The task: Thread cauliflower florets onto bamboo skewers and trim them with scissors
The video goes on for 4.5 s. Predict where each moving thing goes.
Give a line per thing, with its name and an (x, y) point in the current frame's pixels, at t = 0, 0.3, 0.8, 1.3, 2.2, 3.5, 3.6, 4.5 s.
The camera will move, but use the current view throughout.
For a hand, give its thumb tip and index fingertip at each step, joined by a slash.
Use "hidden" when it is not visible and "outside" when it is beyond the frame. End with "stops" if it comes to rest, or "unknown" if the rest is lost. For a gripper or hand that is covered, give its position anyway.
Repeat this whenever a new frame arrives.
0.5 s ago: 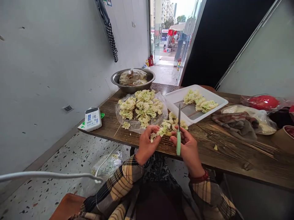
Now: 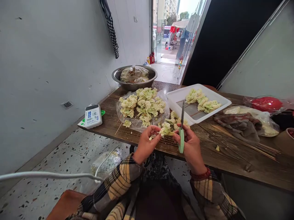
green-handled scissors: (182, 131) (186, 127) (189, 135) (189, 136) (185, 139) (184, 139) (184, 139) (179, 141)
small thin-stemmed cauliflower floret: (165, 129) (159, 131) (160, 130) (158, 124) (156, 127) (155, 121) (158, 122) (154, 131)
left hand: (163, 134)/(160, 132) (152, 127)/(153, 127) (163, 134)/(159, 133) (156, 125)/(155, 126) (154, 125)/(154, 125) (157, 121)/(154, 120) (159, 123)/(157, 121) (156, 133)/(160, 130)
right hand: (174, 134)/(177, 125) (181, 133)/(185, 123) (186, 141)/(189, 130) (185, 142)/(188, 132) (184, 144)/(185, 134) (183, 144)/(184, 134) (183, 144)/(184, 134) (181, 150)/(181, 139)

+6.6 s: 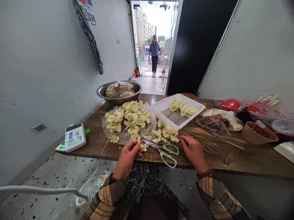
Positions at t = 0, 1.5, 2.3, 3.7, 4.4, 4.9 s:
bamboo skewer threaded with cauliflower: (168, 132) (166, 115) (169, 118) (165, 138) stops
small thin-stemmed cauliflower floret: (140, 141) (152, 153) (105, 177) (118, 172) hidden hidden
left hand: (142, 144)/(142, 143) (150, 157)/(152, 154) (108, 178)/(110, 177) (118, 174)/(123, 168) (68, 142)/(61, 138) (82, 140)/(66, 137)
right hand: (181, 139)/(177, 138) (171, 122)/(170, 122) (171, 128)/(171, 128) (181, 161)/(181, 152) (178, 186)/(175, 173) unknown

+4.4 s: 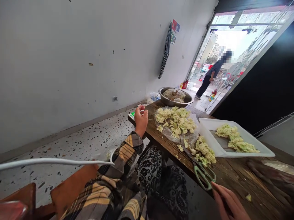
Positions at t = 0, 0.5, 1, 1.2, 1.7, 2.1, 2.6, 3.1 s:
white power bank with blue label: (141, 110) (141, 111) (140, 113) (134, 117) (90, 166) (79, 185) (81, 182) (78, 181)
left hand: (147, 110)/(144, 106) (146, 113)/(141, 107) (142, 119)/(139, 108) (134, 124)/(129, 112) (93, 168)/(79, 165) (84, 190)/(70, 183) (87, 180)/(77, 173) (110, 168)/(114, 165)

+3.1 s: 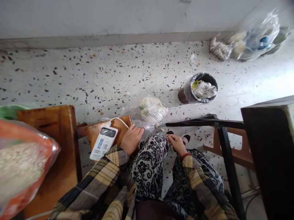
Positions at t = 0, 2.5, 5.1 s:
right hand: (166, 137)/(166, 135) (166, 147)/(170, 145) unknown

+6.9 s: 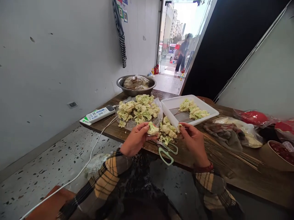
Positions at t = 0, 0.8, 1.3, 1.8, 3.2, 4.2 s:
bamboo skewer threaded with cauliflower: (169, 129) (169, 129) (168, 126) (166, 114) stops
broad cauliflower floret: (153, 130) (159, 125) (154, 126) (150, 110) (153, 101) (154, 99)
left hand: (153, 126)/(154, 127) (159, 121)/(161, 124) (155, 122)/(156, 125) (149, 104)/(151, 108) (154, 100)/(154, 100) (153, 98)/(151, 98)
right hand: (181, 128)/(179, 124) (199, 138)/(195, 134) (177, 137)/(175, 137) (173, 121)/(171, 121) (171, 121)/(168, 121) (171, 120)/(167, 120)

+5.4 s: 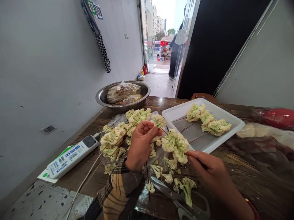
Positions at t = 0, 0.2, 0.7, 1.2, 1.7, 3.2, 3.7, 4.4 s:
left hand: (159, 127)/(152, 126) (158, 127)/(153, 125) (157, 127)/(152, 127) (158, 127)/(153, 127) (156, 128)/(152, 127) (157, 127)/(155, 129) (159, 129)/(157, 127) (158, 128)/(159, 127)

